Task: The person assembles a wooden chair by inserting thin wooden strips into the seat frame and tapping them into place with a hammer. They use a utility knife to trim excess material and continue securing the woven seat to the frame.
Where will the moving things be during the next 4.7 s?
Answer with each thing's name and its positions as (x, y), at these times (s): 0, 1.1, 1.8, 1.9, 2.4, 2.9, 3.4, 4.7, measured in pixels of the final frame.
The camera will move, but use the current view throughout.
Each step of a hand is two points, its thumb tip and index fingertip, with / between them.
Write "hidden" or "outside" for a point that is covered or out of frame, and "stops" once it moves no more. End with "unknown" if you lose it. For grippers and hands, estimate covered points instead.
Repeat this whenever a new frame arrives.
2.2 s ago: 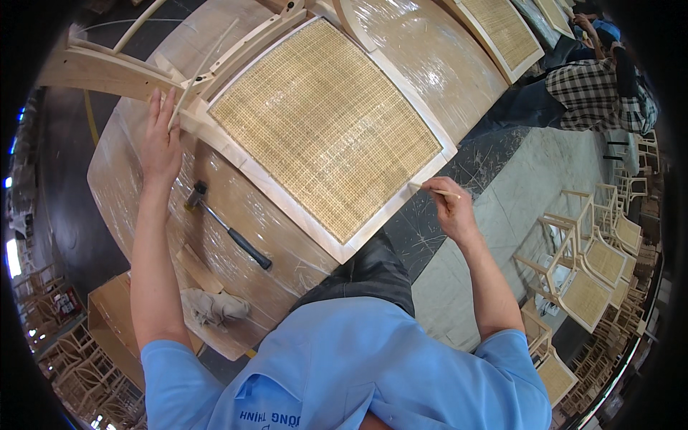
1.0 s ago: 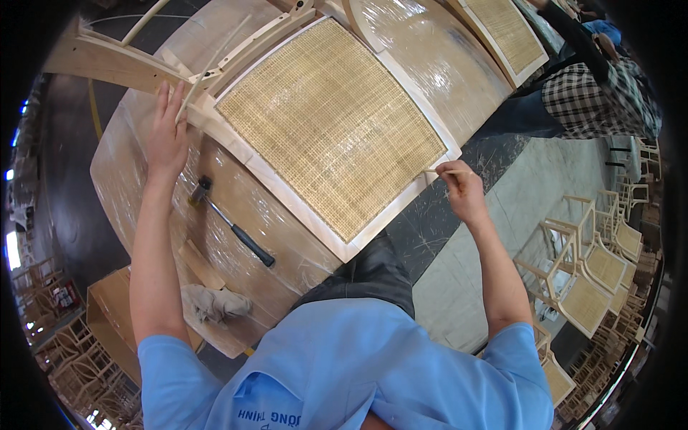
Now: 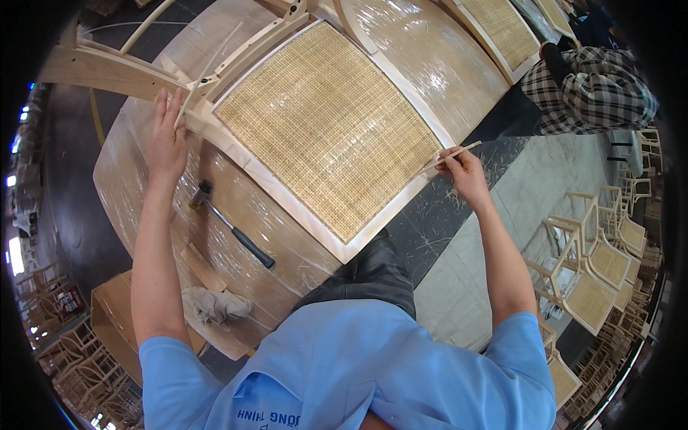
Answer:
long thin wooden strip: hidden (201, 73) (203, 72) (202, 74) (203, 74) (204, 73) hidden (312, 196)
short wooden stick: (453, 155) (458, 179) (421, 170) (419, 168) (423, 170) (420, 169) (481, 184) (386, 207)
right hand: (444, 157)/(439, 155) (450, 175)/(446, 174) (420, 177)/(423, 176) (420, 177)/(423, 175) (419, 180)/(422, 178) (417, 177)/(422, 176) (466, 191)/(468, 191) (375, 216)/(385, 207)

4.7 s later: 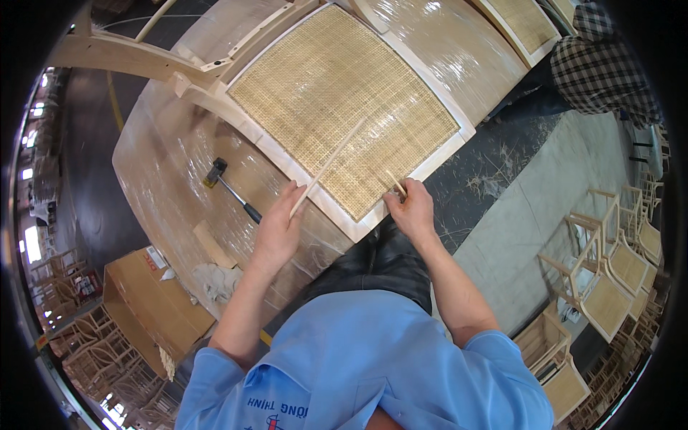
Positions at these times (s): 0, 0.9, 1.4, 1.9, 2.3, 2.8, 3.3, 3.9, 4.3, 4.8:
long thin wooden strip: (323, 172) (279, 174) (263, 180) (249, 191) (277, 194) (278, 212) (277, 194) (204, 316) (228, 360) (171, 317)
short wooden stick: (400, 187) (450, 203) (489, 224) (471, 102) (391, 38) (373, 54) (409, 33) (279, 234) (254, 320) (193, 260)
crumpled gray rag: (218, 282) (218, 282) (218, 282) (218, 282) (218, 282) (218, 282) (218, 282) (218, 282) (228, 300) (216, 300)
left hand: (299, 207)/(301, 187) (271, 213)/(273, 192) (261, 221)/(259, 204) (267, 239)/(260, 227) (302, 247)/(292, 237) (308, 262)/(299, 252) (309, 246)/(298, 238) (253, 320)/(247, 318) (272, 356)/(263, 352) (209, 317)/(199, 306)
right hand: (388, 195)/(400, 187) (445, 208)/(448, 208) (479, 225)/(484, 225) (456, 102)/(455, 96) (392, 41)/(385, 37) (382, 48)/(379, 43) (405, 40)/(403, 38) (281, 240)/(274, 234) (255, 312)/(246, 306) (197, 273)/(192, 260)

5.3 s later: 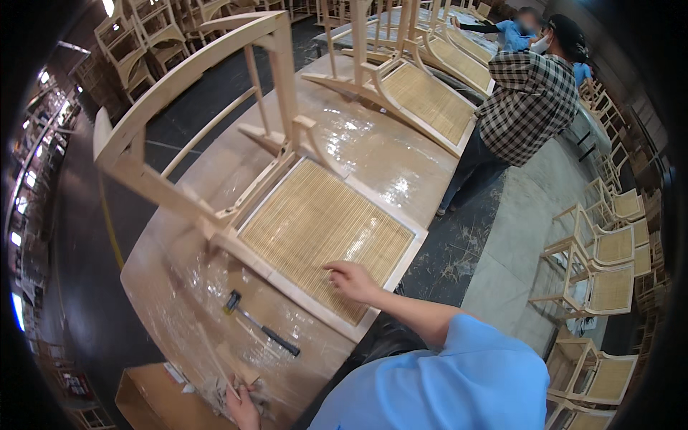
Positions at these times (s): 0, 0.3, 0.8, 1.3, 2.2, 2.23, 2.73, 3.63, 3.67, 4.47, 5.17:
wooden chair with woven cane panel: (417, 91) (417, 91) (417, 91) (409, 101) (412, 100) (412, 99) (419, 86) (403, 98) (407, 97) (402, 101) (402, 102)
long thin wooden strip: (222, 371) (300, 273) (347, 169) (354, 157) stops
yellow utility knife: hidden hidden hidden hidden hidden hidden (409, 126) (403, 191) (404, 194) (378, 240) (387, 223)
left hand: (244, 385)/(226, 376) (305, 315)/(295, 303) (351, 171)/(343, 157) (375, 142)/(364, 139) (428, 144)/(426, 144) (425, 146)/(422, 145) (422, 135)/(421, 129) (412, 198)/(406, 187) (411, 201)/(404, 189) (379, 253)/(377, 235) (387, 234)/(384, 218)
right hand: (327, 274)/(320, 268) (386, 228)/(381, 227) (419, 171)/(413, 174) (450, 158)/(452, 162) (463, 144)/(457, 150) (463, 141)/(457, 146) (471, 119)/(467, 124) (447, 149)/(445, 155) (447, 150)/(445, 154) (440, 155)/(444, 150) (435, 165)/(443, 161)

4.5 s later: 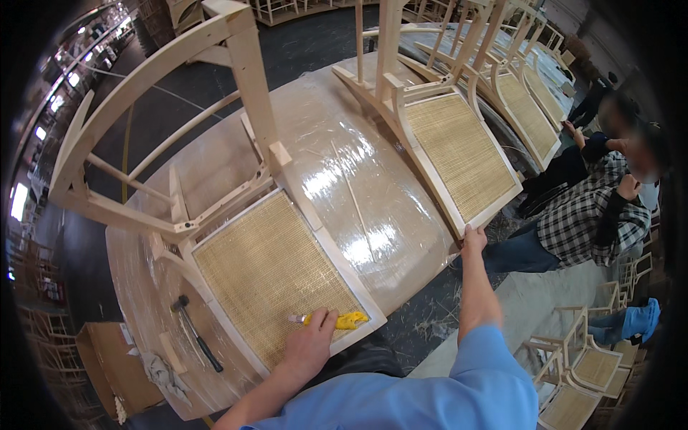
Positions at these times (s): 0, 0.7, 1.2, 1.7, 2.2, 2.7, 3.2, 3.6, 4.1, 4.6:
wooden chair with woven cane panel: (449, 138) (449, 141) (456, 145) (434, 142) stops
yellow utility knife: (331, 319) (350, 306) (357, 293) (357, 269) (358, 277) (330, 255) (330, 250) (329, 250) (328, 252) (448, 374)
left hand: (325, 334)/(333, 313) (343, 318)/(350, 298) (353, 305)/(358, 285) (356, 288)/(364, 267) (308, 308)/(313, 296) (246, 242)/(243, 223) (225, 215)/(217, 197) (219, 218)/(211, 202) (218, 219)/(210, 201) (180, 226)/(167, 220)
right hand: (466, 222)/(474, 217) (455, 234)/(467, 230) (460, 233)/(465, 233) (381, 284)/(377, 243) (364, 294)/(363, 277) (335, 272)/(339, 249) (333, 266)/(338, 245) (332, 267)/(337, 246) (333, 270)/(336, 249) (445, 377)/(447, 371)

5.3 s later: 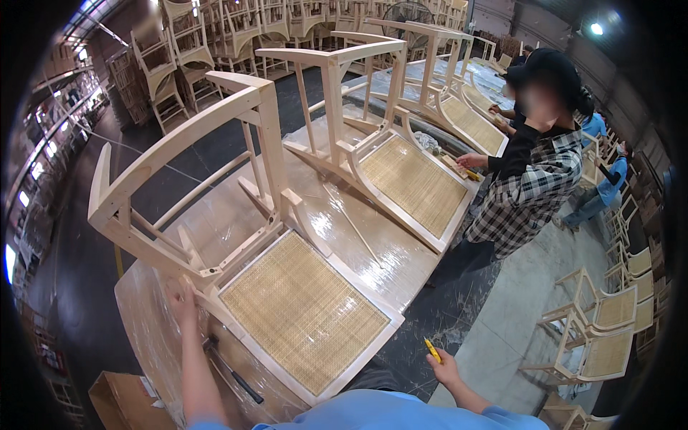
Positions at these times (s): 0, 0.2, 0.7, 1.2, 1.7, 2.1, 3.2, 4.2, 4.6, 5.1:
yellow utility knife: (433, 352) (420, 323) (375, 262) (375, 258) (378, 261) (383, 313) (433, 344) (344, 370) (310, 365) (306, 350)
left hand: (193, 289)/(174, 283) (224, 338)/(215, 333) (282, 376)/(278, 373) (275, 367)/(282, 367) (269, 367)/(269, 362) (256, 345)/(253, 342) (264, 344)/(252, 335) (259, 340)/(251, 328) (266, 343)/(256, 328) (266, 345)/(254, 335)
right hand: (428, 356)/(433, 348) (415, 329)/(420, 320) (368, 271)/(373, 264) (369, 263)/(369, 267) (373, 271)/(371, 269) (383, 324)/(380, 321) (429, 352)/(429, 338) (343, 381)/(342, 367) (316, 374)/(316, 366) (309, 359)/(309, 351)

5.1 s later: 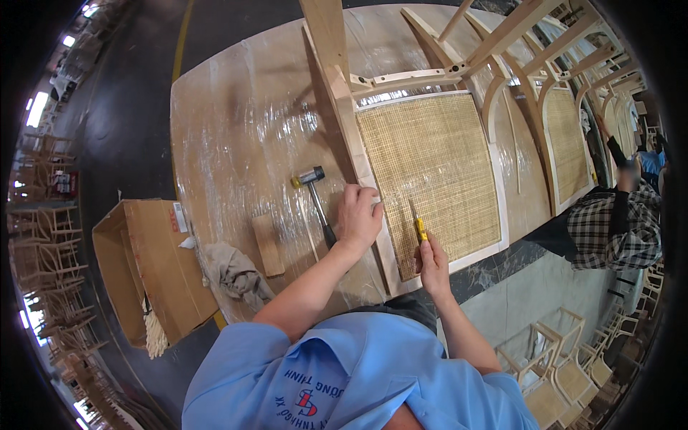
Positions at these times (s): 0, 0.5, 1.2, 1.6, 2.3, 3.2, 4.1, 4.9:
yellow utility knife: (420, 229) (427, 236) (499, 311) (478, 288) (478, 297) (435, 292) (358, 241) (358, 241)
left hand: (377, 204)/(370, 186) (381, 201)/(378, 199) (275, 327)/(272, 319) (374, 279)/(370, 268) (366, 248)/(370, 225) (357, 306)/(352, 301) (147, 315)/(145, 315) (251, 286)/(245, 269)
right hand: (423, 242)/(419, 231) (430, 250)/(426, 238) (497, 317)/(494, 310) (475, 297)/(478, 283) (476, 305)/(479, 288) (432, 299)/(436, 276) (381, 289)/(382, 277) (520, 183)/(522, 181)

